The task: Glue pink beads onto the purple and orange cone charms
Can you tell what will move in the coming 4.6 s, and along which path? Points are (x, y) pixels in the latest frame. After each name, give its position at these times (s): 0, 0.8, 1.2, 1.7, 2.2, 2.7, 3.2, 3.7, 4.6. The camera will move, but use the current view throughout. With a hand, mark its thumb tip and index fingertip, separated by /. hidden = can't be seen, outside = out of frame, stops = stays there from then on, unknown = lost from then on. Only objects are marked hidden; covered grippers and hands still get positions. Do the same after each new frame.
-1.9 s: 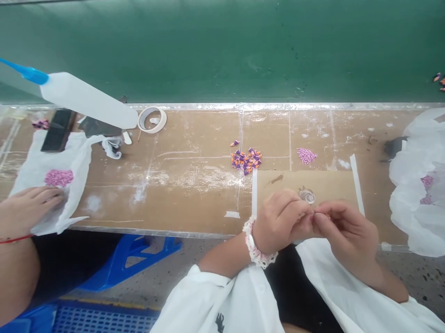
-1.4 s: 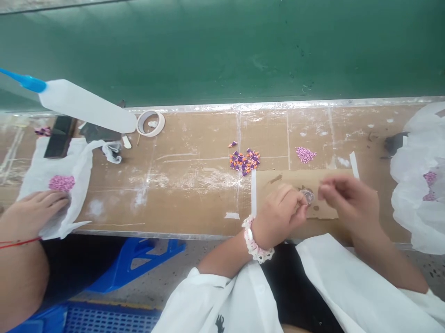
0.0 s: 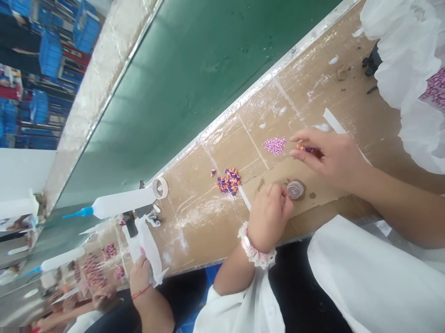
purple and orange cone charm: (306, 149) (287, 161) (264, 177) (273, 192) (275, 195) (276, 194) (276, 195) (276, 192) (282, 198)
thin wooden toothpick: (294, 141) (275, 157) (258, 177) hidden hidden hidden hidden hidden hidden
left hand: (284, 198)/(285, 202) (282, 190)/(282, 195) (263, 205)/(266, 208) (263, 202)/(271, 207) (274, 204)/(273, 208) (275, 205)/(273, 210) (273, 204)/(275, 208) (272, 205)/(273, 208) (271, 208)/(271, 213)
right hand: (291, 152)/(290, 147) (285, 156)/(286, 156) (267, 175)/(266, 173) (282, 190)/(267, 190) (285, 192)/(269, 196) (287, 192)/(273, 196) (286, 193)/(272, 195) (285, 192)/(282, 189) (298, 196)/(280, 201)

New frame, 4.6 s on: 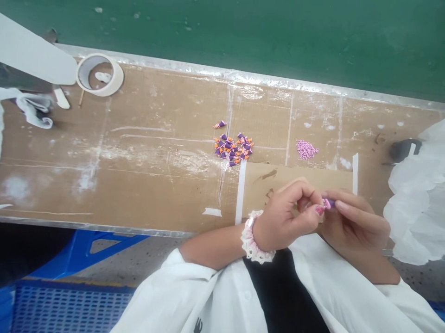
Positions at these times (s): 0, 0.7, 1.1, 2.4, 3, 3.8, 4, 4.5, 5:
left hand: (325, 209)/(319, 213) (329, 213)/(321, 215) (322, 211)/(322, 216) (313, 206)/(319, 217) (313, 205)/(318, 217) (316, 209)/(321, 219) (314, 206)/(319, 217) (314, 209)/(320, 219) (320, 207)/(322, 215)

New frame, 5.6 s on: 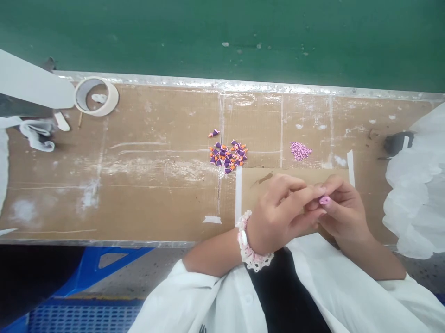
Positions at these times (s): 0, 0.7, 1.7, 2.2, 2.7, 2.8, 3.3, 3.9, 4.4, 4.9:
purple and orange cone charm: (325, 201) (323, 204) (328, 200) (329, 201) (326, 202) (327, 204) (328, 209) stops
left hand: (328, 212)/(323, 193) (320, 205)/(325, 201) (316, 202)/(323, 199) (314, 204)/(323, 202) (313, 208)/(317, 205) (315, 206)/(316, 206) (315, 210)/(320, 209) (315, 210)/(325, 205) (317, 211)/(327, 207) (316, 213)/(331, 206)
right hand: (323, 201)/(326, 199) (317, 204)/(318, 202) (324, 204)/(326, 203) (324, 205)/(326, 205) (323, 207)/(323, 206) (323, 209)/(325, 206) (323, 207)/(328, 209) (327, 206)/(329, 208) (324, 207)/(328, 212) (325, 208)/(328, 216)

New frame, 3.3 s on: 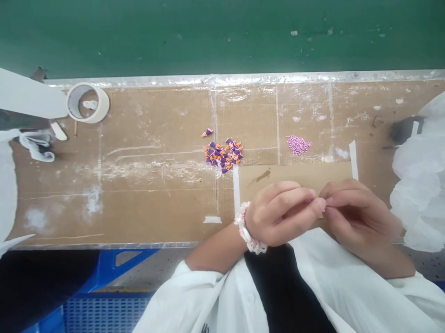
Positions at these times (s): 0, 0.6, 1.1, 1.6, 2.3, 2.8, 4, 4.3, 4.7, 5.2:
purple and orange cone charm: (324, 211) (323, 207) (324, 209) (324, 210) (319, 211) hidden hidden hidden hidden (249, 124)
purple and orange cone charm: hidden hidden hidden hidden hidden hidden hidden hidden (271, 145) (291, 171)
left hand: (313, 209)/(318, 208) (313, 210)/(322, 204) (315, 210)/(325, 206) (314, 212)/(329, 205) (312, 211)/(326, 203) unknown
right hand: (322, 206)/(326, 208) (326, 204)/(327, 208) (323, 205)/(326, 211) (324, 206)/(326, 216) (322, 207)/(320, 215) (314, 204)/(313, 196) (244, 155)/(241, 154) (232, 156)/(235, 158) (274, 141)/(270, 143) (297, 179)/(288, 178)

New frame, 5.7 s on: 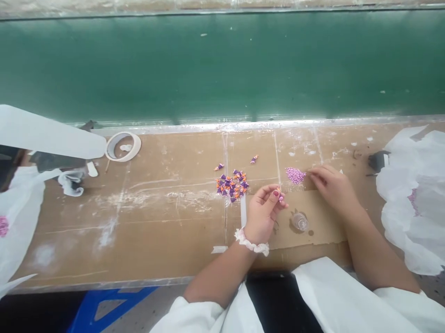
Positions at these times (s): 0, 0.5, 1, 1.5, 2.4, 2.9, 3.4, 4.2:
purple and orange cone charm: (281, 196) (286, 200) (291, 199) (285, 195) (290, 199) (291, 198) (295, 200) (294, 202)
thin wooden toothpick: (307, 173) (305, 174) (306, 175) (302, 184) (297, 205) (298, 206) (302, 209) (303, 212)
left hand: (281, 192)/(278, 189) (286, 198)/(285, 197) (297, 207)/(297, 209) (294, 203)/(296, 202) (295, 207)/(295, 213) (296, 208)/(297, 211) (301, 213)/(302, 212) (299, 216)/(301, 217)
right hand: (314, 175)/(308, 175) (310, 173)/(309, 177) (309, 177)/(309, 179) (309, 186)/(312, 179) (299, 205)/(296, 198) (300, 207)/(298, 209) (303, 208)/(304, 212) (303, 213)/(304, 217)

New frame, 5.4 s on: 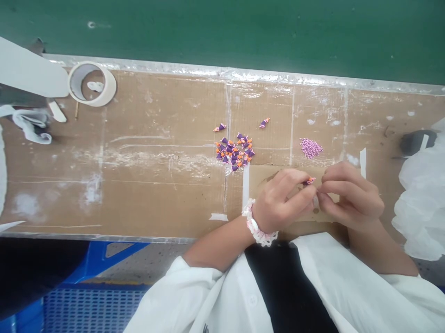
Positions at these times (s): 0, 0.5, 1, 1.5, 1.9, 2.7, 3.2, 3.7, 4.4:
purple and orange cone charm: (309, 181) (294, 163) (294, 164) (306, 178) (308, 180) (306, 182) (305, 182) (305, 175) hidden
thin wooden toothpick: hidden hidden (308, 193) (318, 189) (317, 189) (315, 187) (313, 185) hidden hidden
left hand: (313, 197)/(318, 196) (301, 177)/(307, 171) (300, 169)/(295, 156) (310, 180)/(307, 174) (312, 183)/(310, 177) (315, 185)/(307, 180) (319, 188)/(306, 180) (304, 171)/(302, 162) (308, 178)/(306, 180)
right hand: (319, 190)/(323, 199) (323, 193)/(326, 201) (315, 201)/(318, 208) (324, 184)/(326, 196) (320, 184)/(321, 197) (317, 187)/(319, 201) (315, 190)/(316, 199) (307, 179)/(303, 174) (252, 141)/(254, 142)

